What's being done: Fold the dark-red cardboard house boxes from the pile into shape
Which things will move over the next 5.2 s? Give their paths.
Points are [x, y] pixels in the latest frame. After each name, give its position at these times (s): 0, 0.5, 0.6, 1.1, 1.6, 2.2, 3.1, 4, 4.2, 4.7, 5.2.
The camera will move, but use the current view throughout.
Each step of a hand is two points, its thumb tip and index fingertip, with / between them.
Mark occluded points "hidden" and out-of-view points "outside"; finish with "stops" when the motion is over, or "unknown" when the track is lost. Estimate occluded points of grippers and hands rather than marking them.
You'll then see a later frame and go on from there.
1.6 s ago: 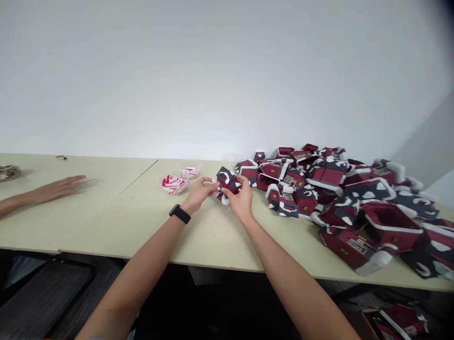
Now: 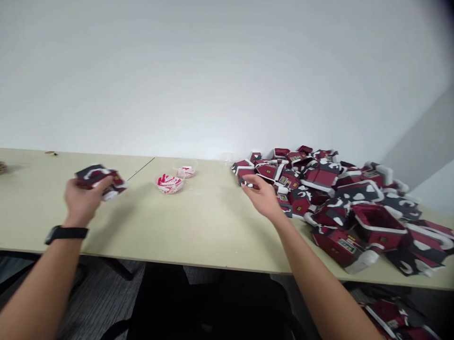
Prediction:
dark-red cardboard house box: [101, 181] [85, 183] [81, 183] [54, 186] [54, 186] [54, 186] hidden hidden hidden hidden hidden
dark-red cardboard house box: [282, 203] [282, 203] [282, 203] [274, 200] [255, 200] [227, 183] [233, 180] [230, 182] stops
right hand: [243, 186]/[242, 179] [284, 190]/[282, 186] [287, 191]/[285, 187] [273, 213]/[270, 195] [252, 207]/[258, 195] [234, 196]/[227, 172] [229, 180]/[237, 178] [224, 185]/[235, 179] stops

